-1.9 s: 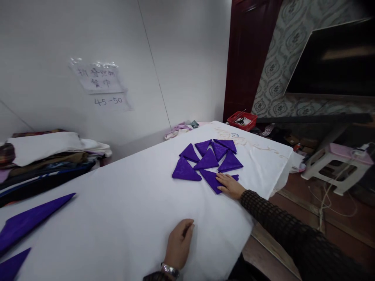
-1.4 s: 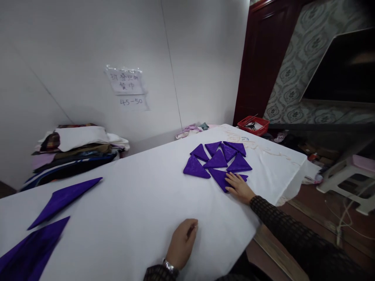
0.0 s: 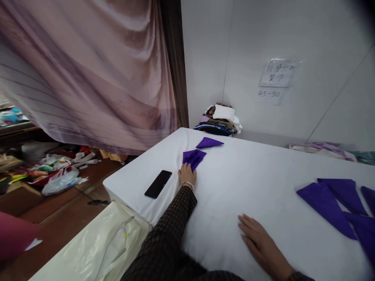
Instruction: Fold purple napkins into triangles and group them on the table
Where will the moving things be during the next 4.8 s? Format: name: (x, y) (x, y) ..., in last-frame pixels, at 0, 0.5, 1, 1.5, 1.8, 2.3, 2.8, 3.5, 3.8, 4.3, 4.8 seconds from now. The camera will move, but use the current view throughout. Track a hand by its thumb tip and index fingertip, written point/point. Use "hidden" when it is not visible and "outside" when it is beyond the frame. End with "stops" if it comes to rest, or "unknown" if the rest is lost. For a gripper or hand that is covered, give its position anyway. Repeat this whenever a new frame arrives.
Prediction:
purple cloth napkin: (193, 159) (192, 159) (193, 160) (252, 197) (249, 202) (248, 207) (247, 202) (249, 206) (240, 195) (252, 201) (261, 194)
left hand: (194, 170)/(191, 164) (193, 168)/(192, 166) (191, 167)/(194, 166) (251, 224)/(253, 226) (249, 213)/(249, 205) (244, 201)/(238, 205) (224, 181)/(225, 181) (230, 189)/(227, 190) (218, 173)/(217, 176) (209, 167)/(207, 170) (205, 168)/(202, 169)
right hand: (243, 239)/(236, 225) (244, 239)/(236, 224) (244, 239)/(237, 224) (266, 212)/(271, 200) (257, 214)/(258, 200) (260, 211)/(260, 215) (269, 226)/(268, 227) (231, 194)/(229, 193) (266, 192)/(262, 197) (317, 236)/(307, 237) (363, 238)/(350, 235)

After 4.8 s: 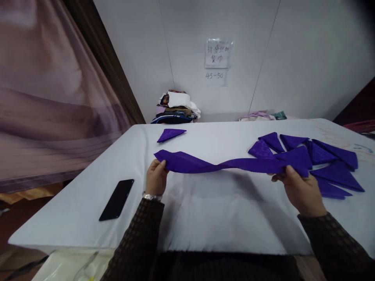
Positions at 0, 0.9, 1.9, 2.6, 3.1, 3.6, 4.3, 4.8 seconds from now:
purple cloth napkin: (223, 165) (222, 186) (212, 176) (219, 169) (217, 123) (219, 158) (217, 184) (214, 179)
left hand: (166, 162)/(164, 165) (170, 196)/(175, 193) (184, 160)/(183, 156) (168, 209)/(176, 199) (154, 109)/(157, 103) (152, 176)/(158, 171) (173, 168)/(173, 170) (175, 161)/(174, 165)
right hand: (285, 168)/(279, 169) (288, 201)/(297, 216) (276, 166)/(276, 175) (302, 174)/(295, 175) (306, 101)/(299, 101) (302, 182)/(298, 187) (270, 166)/(267, 166) (250, 156)/(250, 156)

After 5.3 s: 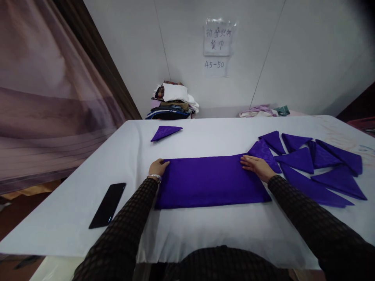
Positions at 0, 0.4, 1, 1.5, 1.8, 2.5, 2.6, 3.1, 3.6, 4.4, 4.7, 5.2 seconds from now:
purple cloth napkin: (210, 182) (208, 182) (210, 184) (206, 181) (206, 181) (199, 176) (200, 178) (200, 178) (200, 178) (200, 178) (203, 181) (204, 179)
left hand: (168, 162)/(166, 162) (165, 166)/(165, 165) (167, 163)/(167, 164) (168, 162)/(166, 164) (165, 160)/(164, 161) (164, 157)/(160, 153) (174, 166)/(172, 158) (191, 197)/(191, 181) (206, 201)/(205, 182) (162, 169)/(157, 165) (163, 164)/(159, 163) (163, 160)/(162, 159)
right hand: (244, 159)/(242, 157) (248, 172)/(244, 167) (254, 180)/(250, 175) (262, 183)/(259, 177) (260, 184)/(258, 176) (236, 199)/(232, 185) (229, 198)/(224, 183) (222, 214)/(218, 195) (213, 207)/(211, 186) (244, 169)/(247, 163) (240, 164)/(243, 161) (238, 161)/(240, 162)

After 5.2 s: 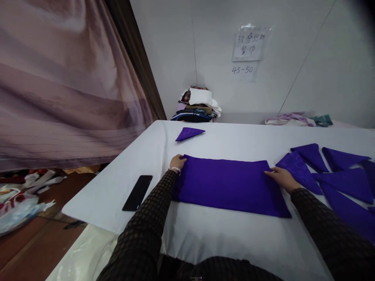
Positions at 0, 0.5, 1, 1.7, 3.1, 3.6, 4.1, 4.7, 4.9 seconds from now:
left hand: (185, 159)/(184, 158) (187, 157)/(185, 162) (186, 155)/(183, 159) (200, 166)/(197, 158) (190, 188)/(182, 175) (207, 191)/(201, 175) (194, 174)/(190, 164) (196, 164)/(191, 157) (204, 179)/(202, 168)
right hand: (265, 171)/(267, 172) (262, 168)/(264, 173) (261, 164)/(262, 168) (219, 172)/(221, 161) (251, 198)/(254, 183) (240, 205)/(242, 186) (234, 215)/(232, 195) (234, 210)/(232, 192) (212, 205)/(212, 185)

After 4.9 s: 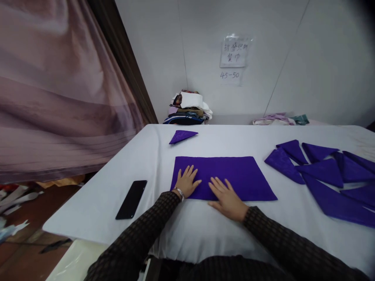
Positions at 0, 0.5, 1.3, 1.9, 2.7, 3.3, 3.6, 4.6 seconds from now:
purple cloth napkin: (219, 178) (219, 178) (219, 178) (219, 178) (227, 178) (240, 173) (242, 180) (253, 179)
left hand: (199, 180)/(197, 169) (200, 182)/(196, 171) (200, 186)/(195, 176) (176, 185)/(169, 176) (193, 172)/(187, 161) (190, 167)/(187, 163) (216, 176)/(214, 171) (240, 205)/(241, 200)
right hand: (209, 204)/(208, 184) (247, 211)/(244, 193) (235, 212)/(232, 194) (247, 212)/(243, 194) (184, 186)/(189, 170) (248, 175)/(240, 172) (257, 181)/(253, 177) (282, 199)/(278, 196)

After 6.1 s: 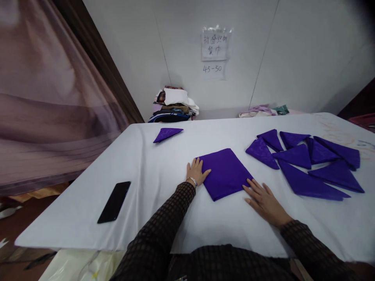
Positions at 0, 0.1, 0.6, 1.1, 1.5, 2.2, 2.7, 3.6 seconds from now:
left hand: (210, 169)/(202, 161) (208, 166)/(201, 158) (230, 210)/(228, 190) (229, 209)/(228, 190) (230, 209)/(227, 189) (210, 169)/(202, 161) stops
right hand: (247, 200)/(242, 186) (247, 200)/(242, 186) (246, 199)/(242, 186) (212, 189)/(210, 174) (230, 176)/(231, 165) (228, 173)/(231, 163) (202, 164)/(204, 156) (211, 186)/(211, 170)

